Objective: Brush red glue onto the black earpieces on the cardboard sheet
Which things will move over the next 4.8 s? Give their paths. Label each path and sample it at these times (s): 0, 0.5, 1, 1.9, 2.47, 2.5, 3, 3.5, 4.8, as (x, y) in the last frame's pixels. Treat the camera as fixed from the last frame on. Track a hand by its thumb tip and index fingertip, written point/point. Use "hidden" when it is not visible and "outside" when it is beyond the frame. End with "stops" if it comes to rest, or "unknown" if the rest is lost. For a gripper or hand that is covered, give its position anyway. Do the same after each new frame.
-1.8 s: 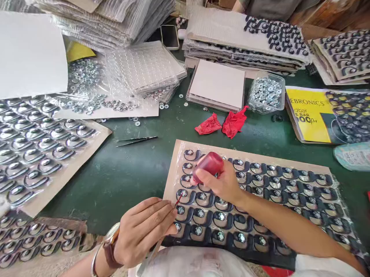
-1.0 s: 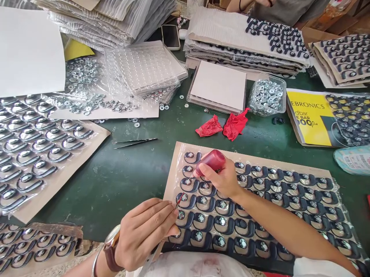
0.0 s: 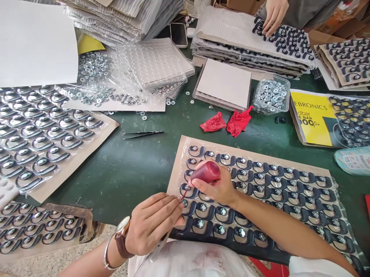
red glue squeeze bottle: (206, 173) (208, 171) (211, 171) (210, 173) (210, 176) (209, 176) (207, 178) (213, 196) (209, 195)
thin metal glue applicator: (168, 229) (169, 227) (167, 226) (162, 213) (161, 194) (161, 193) (162, 185) (158, 195) (161, 253)
left hand: (181, 218)/(184, 208) (182, 217)/(185, 209) (181, 216)/(186, 207) (175, 205)/(184, 203) (171, 192)/(179, 194) (171, 191)/(178, 193) (172, 184)/(179, 187) (169, 193)/(176, 196) (177, 239)/(183, 234)
right hand: (192, 183)/(195, 174) (195, 178)/(198, 173) (197, 176)/(200, 174) (196, 180)/(199, 178) (196, 184)/(200, 179) (195, 184)/(200, 179) (192, 187)/(198, 178) (193, 216)/(200, 189) (195, 202)/(199, 195)

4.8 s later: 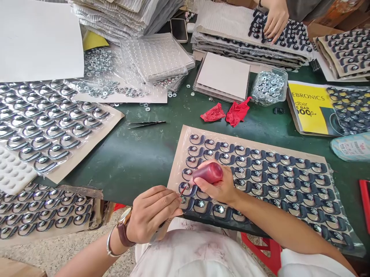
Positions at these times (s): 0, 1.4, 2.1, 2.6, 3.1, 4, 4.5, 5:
red glue squeeze bottle: (208, 174) (209, 176) (205, 181) (225, 164) (249, 155) (202, 192) stops
thin metal glue applicator: (165, 219) (163, 210) (159, 190) (156, 194) (156, 197) (164, 248) (163, 245) (164, 244)
left hand: (179, 209)/(184, 205) (174, 201)/(182, 200) (168, 188)/(176, 191) (165, 190)/(174, 191) (160, 200)/(171, 197) (177, 235)/(181, 226) stops
right hand: (195, 180)/(198, 174) (195, 181)/(199, 176) (191, 191)/(196, 178) (214, 169)/(210, 169) (248, 147)/(239, 166) (189, 205)/(192, 192) (190, 202)/(194, 191) (191, 204)/(195, 191)

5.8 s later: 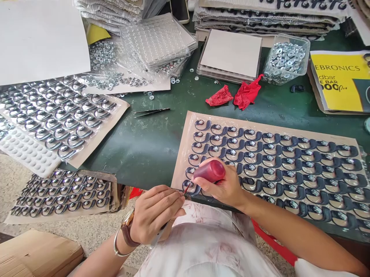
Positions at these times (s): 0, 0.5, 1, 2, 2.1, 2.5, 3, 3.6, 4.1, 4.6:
red glue squeeze bottle: (209, 172) (214, 172) (210, 176) (272, 127) (278, 113) (246, 105) (240, 108) (242, 107) (241, 108) (247, 105)
thin metal glue applicator: (169, 218) (165, 213) (160, 198) (174, 206) (175, 197) (215, 148) (216, 143) (215, 140) (215, 141) (214, 136)
left hand: (182, 209)/(186, 203) (178, 204)/(186, 200) (172, 194)/(181, 193) (186, 194)/(196, 194) (195, 182)/(204, 181) (224, 143)/(227, 136) (227, 140)/(230, 135) (223, 138)/(229, 133) (222, 138)/(229, 132) (220, 136)/(228, 130)
right hand: (196, 180)/(201, 172) (200, 177)/(203, 178) (196, 187)/(199, 178) (286, 118)/(254, 132) (280, 109)/(257, 123) (233, 107)/(234, 113) (229, 111)/(231, 114) (230, 110)/(232, 114) (229, 111)/(231, 115) (235, 105)/(236, 111)

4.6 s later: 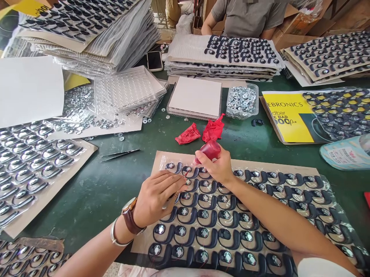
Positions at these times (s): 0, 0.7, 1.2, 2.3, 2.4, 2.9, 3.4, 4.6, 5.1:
red glue squeeze bottle: (208, 152) (208, 154) (205, 155) (203, 171) (204, 170) (207, 167) (205, 168) (206, 170) (204, 171)
thin metal glue applicator: (175, 192) (169, 182) (167, 174) (181, 219) (181, 218) (180, 219) (179, 219) (165, 199) (161, 191)
left hand: (182, 189)/(189, 183) (179, 178)/(185, 179) (179, 174)/(183, 174) (188, 213)/(191, 206) (189, 213)/(191, 206) (189, 214)/(192, 206) (188, 213)/(191, 206) (175, 195)/(182, 196) (173, 188)/(177, 190)
right hand: (197, 154)/(200, 157) (197, 154)/(201, 159) (194, 158)/(198, 162) (189, 178)/(195, 172) (190, 176)/(196, 172) (194, 171)/(200, 171) (191, 173)/(198, 174) (192, 175)/(198, 175) (191, 177)/(197, 175)

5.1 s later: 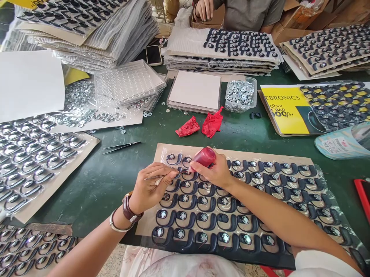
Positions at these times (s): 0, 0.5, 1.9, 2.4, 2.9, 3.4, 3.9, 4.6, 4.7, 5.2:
red glue squeeze bottle: (203, 159) (208, 160) (206, 169) (207, 169) (205, 172) (206, 173) (202, 186) stops
thin metal glue applicator: (162, 177) (164, 198) (173, 216) (170, 213) (163, 198) (160, 213) (170, 238) (168, 241) stops
left hand: (173, 175)/(178, 176) (174, 193)/(180, 193) (181, 212)/(187, 206) (178, 207)/(185, 204) (174, 194)/(180, 196) (173, 206)/(179, 206) (178, 233)/(184, 226) (178, 233)/(185, 229) (178, 233)/(185, 228) (177, 230)/(184, 227)
right hand: (190, 164)/(196, 164) (194, 169)/(199, 169) (193, 173)/(198, 172) (195, 171)/(199, 175) (192, 178)/(197, 179) (190, 187)/(198, 179) (188, 196)/(192, 187) (189, 195)/(195, 187) (190, 193)/(196, 186) (190, 191)/(195, 187)

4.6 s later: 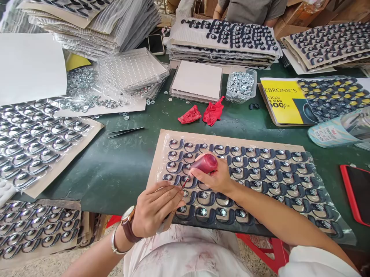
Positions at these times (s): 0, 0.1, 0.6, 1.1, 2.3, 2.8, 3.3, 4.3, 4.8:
red glue squeeze bottle: (204, 165) (206, 164) (204, 163) (206, 163) (201, 180) stops
thin metal glue applicator: (172, 207) (172, 207) (171, 206) (167, 201) (169, 236) (169, 235) (168, 233) (160, 221) (154, 230)
left hand: (180, 202)/(187, 198) (181, 202)/(187, 197) (180, 200)/(186, 196) (177, 194)/(184, 194) (181, 224)/(183, 217) (180, 224)/(183, 219) (180, 222)/(185, 217) (172, 209)/(179, 211) (169, 219)/(176, 218)
right hand: (191, 171)/(196, 166) (192, 169)/(197, 165) (191, 168)/(196, 166) (194, 167)/(199, 170) (189, 191)/(192, 182) (188, 191)/(193, 183) (190, 187)/(194, 180) (190, 190)/(195, 189) (190, 198)/(195, 190)

